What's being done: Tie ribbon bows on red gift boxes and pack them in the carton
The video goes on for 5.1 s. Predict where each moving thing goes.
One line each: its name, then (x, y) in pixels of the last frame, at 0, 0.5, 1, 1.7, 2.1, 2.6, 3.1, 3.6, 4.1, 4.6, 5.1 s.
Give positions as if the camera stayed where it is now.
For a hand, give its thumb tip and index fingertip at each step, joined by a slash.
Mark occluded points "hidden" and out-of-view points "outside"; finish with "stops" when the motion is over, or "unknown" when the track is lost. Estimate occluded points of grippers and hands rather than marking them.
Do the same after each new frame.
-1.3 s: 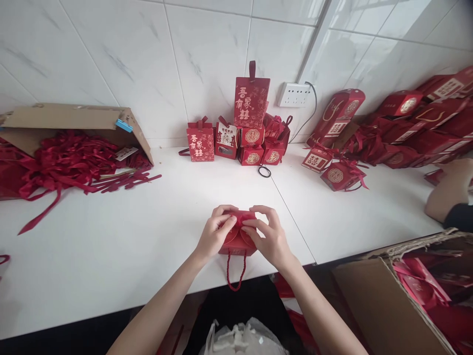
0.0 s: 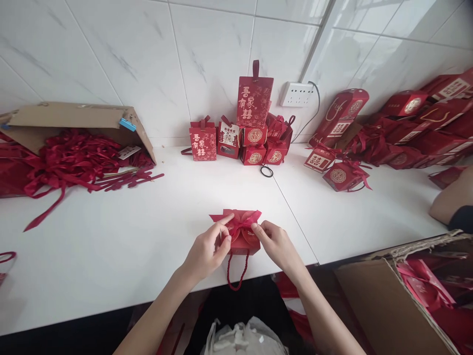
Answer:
left hand: (229, 237)/(227, 242) (226, 233)/(224, 239) (224, 231)/(221, 236) (235, 230)/(238, 235) (242, 228)/(244, 228) (242, 228)/(244, 230) (241, 228)/(245, 230) (241, 228)/(244, 231) (237, 226)/(234, 221) (232, 222)/(217, 235) (234, 223)/(218, 232)
right hand: (252, 222)/(264, 240) (255, 225)/(263, 236) (266, 218)/(270, 229) (235, 217)/(233, 222) (251, 199)/(249, 201) (244, 206)/(251, 214) (235, 194)/(234, 192) (224, 204)/(225, 209) (262, 212)/(268, 234) (257, 225)/(268, 240) (263, 226)/(272, 237)

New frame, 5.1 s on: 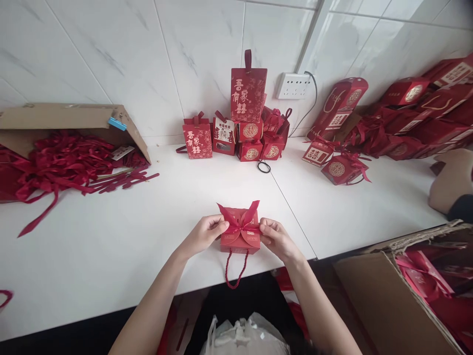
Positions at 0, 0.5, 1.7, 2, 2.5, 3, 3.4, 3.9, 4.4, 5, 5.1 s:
red gift box with ribbon bow and red cord: (240, 231) (241, 232) (232, 233) (234, 235) (234, 238) (239, 240) (239, 240) (237, 239) (266, 237) (350, 267) (371, 274)
left hand: (229, 222)/(213, 232) (226, 222)/(214, 235) (204, 212)/(202, 202) (216, 225)/(213, 214) (235, 222)/(236, 223) (240, 228)/(240, 231) (240, 228)/(240, 231) (216, 223)/(215, 222) (261, 253)/(267, 256) (389, 341)/(394, 353) outside
right hand: (259, 224)/(268, 234) (260, 226)/(268, 238) (267, 228)/(268, 212) (243, 258)/(255, 208) (256, 232)/(259, 245) (252, 255)/(263, 274) (267, 267)/(272, 281) (247, 269)/(245, 207) (265, 260)/(288, 213) (340, 293)/(420, 258) (358, 298)/(457, 275)

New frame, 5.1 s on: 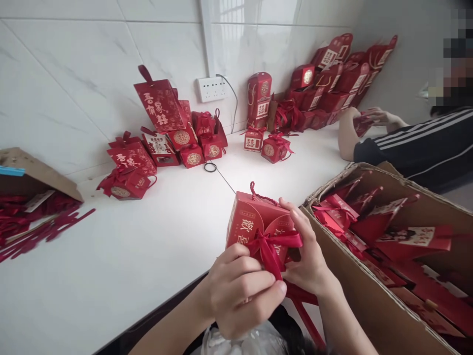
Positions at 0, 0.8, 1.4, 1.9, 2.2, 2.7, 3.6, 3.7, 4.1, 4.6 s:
red gift box with ribbon bow and red cord: (262, 233) (359, 246) outside (397, 263) (439, 284) (436, 263) hidden hidden hidden hidden
red hexagonal gift box with gold emblem and red cord: (275, 149) (275, 149) (275, 149) (275, 149) (275, 149) (275, 149) (275, 149) (275, 149) (258, 158) (234, 185)
left hand: (273, 283)/(282, 286) (280, 207)/(279, 203) (315, 233)/(326, 221) (314, 233)/(326, 223) (314, 233)/(326, 222) (316, 233)/(328, 221) (307, 242)/(325, 223) (299, 243)/(314, 222) (248, 235)/(255, 221) (208, 209)/(200, 201)
right hand: (265, 255)/(291, 211) (404, 245)/(354, 232) outside (403, 278)/(426, 246) (456, 285)/(444, 272) outside/(435, 262) unknown

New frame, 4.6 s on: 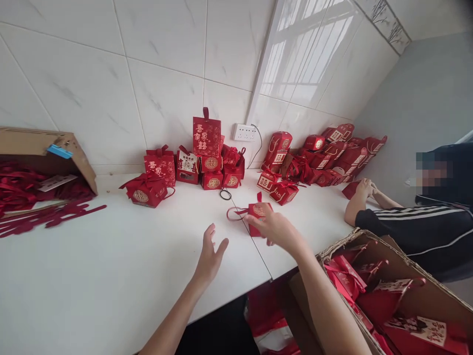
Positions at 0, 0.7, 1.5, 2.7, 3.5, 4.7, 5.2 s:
red hexagonal gift box with gold emblem and red cord: (259, 219) (275, 218) (222, 256) (231, 256) outside outside hidden
left hand: (225, 236)/(216, 225) (255, 231)/(247, 213) (200, 230)/(199, 222) (218, 247)/(217, 247) (334, 300)/(349, 304) (362, 328)/(366, 321) (361, 342)/(370, 321)
right hand: (247, 214)/(254, 211) (260, 231)/(276, 210) (215, 292)/(238, 231) (232, 285)/(242, 232) outside/(436, 313) outside (346, 248)/(345, 246)

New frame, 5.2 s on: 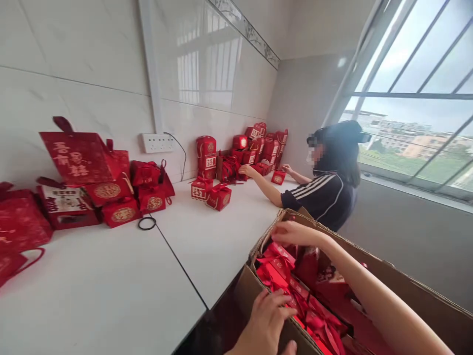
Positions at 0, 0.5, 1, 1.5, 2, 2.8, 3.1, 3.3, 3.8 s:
red hexagonal gift box with gold emblem and gold cord: (219, 197) (216, 203) (114, 341) outside outside outside outside (117, 348) (223, 283)
left hand: (293, 347)/(296, 316) (177, 335)/(185, 320) outside outside outside outside outside/(65, 354) outside outside
right hand: (271, 243)/(272, 240) (211, 206)/(217, 189) (165, 291)/(126, 266) outside/(101, 304) outside/(88, 314) outside/(131, 295) outside/(134, 295) outside/(148, 290) (237, 287)/(237, 258)

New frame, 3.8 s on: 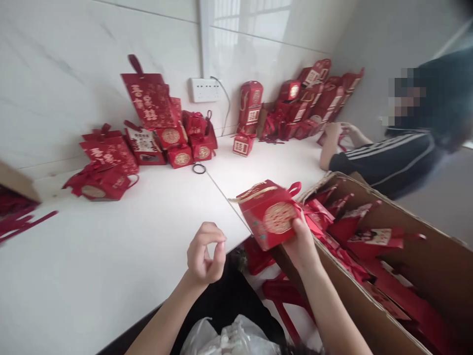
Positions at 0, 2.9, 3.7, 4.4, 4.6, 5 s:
red gift box with cream label and bow: (242, 145) (236, 151) (185, 228) (266, 227) (282, 214) (295, 200)
right hand: (290, 215)/(284, 198) (237, 152)/(243, 134) (209, 245)/(190, 225) (279, 257)/(293, 264) (291, 243)/(311, 259) (297, 231)/(308, 255)

